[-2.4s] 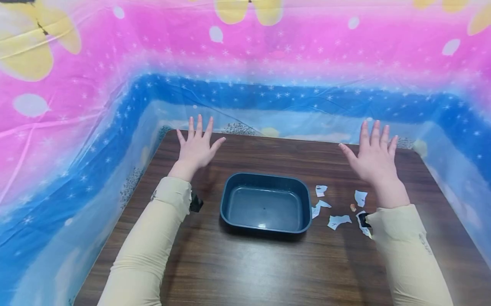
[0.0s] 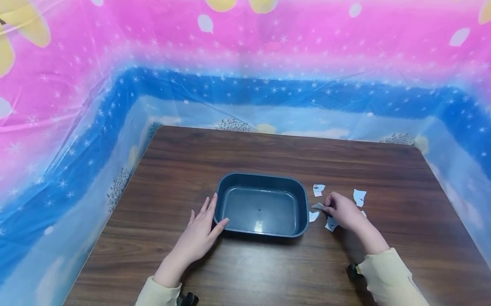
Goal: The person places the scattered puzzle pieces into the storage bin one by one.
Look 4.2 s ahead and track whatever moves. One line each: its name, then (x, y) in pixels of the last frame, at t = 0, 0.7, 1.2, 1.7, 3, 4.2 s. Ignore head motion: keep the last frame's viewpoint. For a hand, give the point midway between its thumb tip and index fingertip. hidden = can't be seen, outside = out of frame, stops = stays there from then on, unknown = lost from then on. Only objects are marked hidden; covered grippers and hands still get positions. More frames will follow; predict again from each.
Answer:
small triangular white paper piece: (318, 206) (315, 206) (289, 176) (241, 189) (238, 196) (238, 196)
right hand: (317, 205) (313, 208) (287, 179) (240, 188) (290, 174) (305, 211)

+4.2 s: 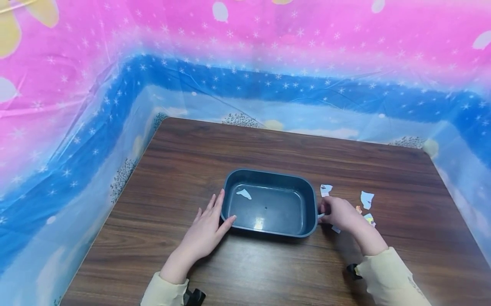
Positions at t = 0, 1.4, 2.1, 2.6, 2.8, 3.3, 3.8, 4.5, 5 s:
small tapered white paper piece: (321, 216) (262, 195) (263, 196) stops
squarish notched paper piece: (326, 190) (326, 190) (326, 190) (326, 190) (326, 190) (326, 190) (325, 189) (316, 176) (287, 194)
right hand: (312, 212) (259, 192) (260, 193) (291, 177) (313, 176) (316, 196) (320, 193) (313, 178) (285, 193)

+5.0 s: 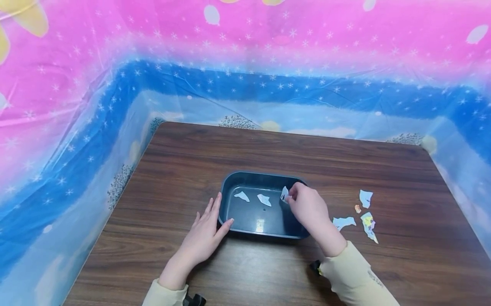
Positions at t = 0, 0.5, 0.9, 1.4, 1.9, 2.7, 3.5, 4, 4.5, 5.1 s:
long jagged white paper piece: (343, 223) (343, 223) (343, 223) (343, 223) (343, 223) (344, 226) (271, 188) (241, 207) stops
right hand: (283, 194) (280, 197) (281, 197) (310, 189) (335, 215) (342, 223) (277, 190) (246, 205) (243, 207) (275, 188)

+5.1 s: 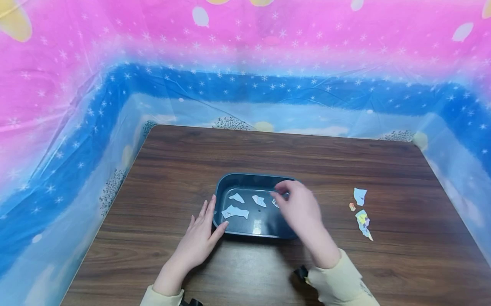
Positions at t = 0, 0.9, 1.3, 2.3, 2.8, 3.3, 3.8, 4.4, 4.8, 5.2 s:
tiny orange paper piece: (352, 207) (352, 207) (349, 207) (259, 211) (258, 215) stops
broad white paper piece: (360, 196) (360, 196) (360, 196) (360, 196) (360, 196) (360, 196) (359, 195) (358, 194) (357, 191) (318, 187)
right hand: (269, 189) (342, 204) (340, 204) (256, 205) (253, 212) (279, 182) (346, 183) (353, 199) (350, 195) (316, 187)

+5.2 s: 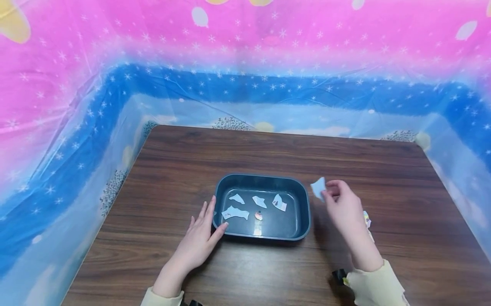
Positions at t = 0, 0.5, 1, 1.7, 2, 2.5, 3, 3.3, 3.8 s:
broad white paper piece: (318, 188) (279, 213) (273, 217) stops
yellow and purple printed paper piece: (367, 221) (367, 221) (367, 221) (367, 221) (367, 221) (363, 222) (359, 220) (348, 205) (267, 195)
right hand: (317, 188) (276, 212) (274, 212) (307, 186) (353, 200) (357, 229) (355, 226) (347, 209) (274, 198)

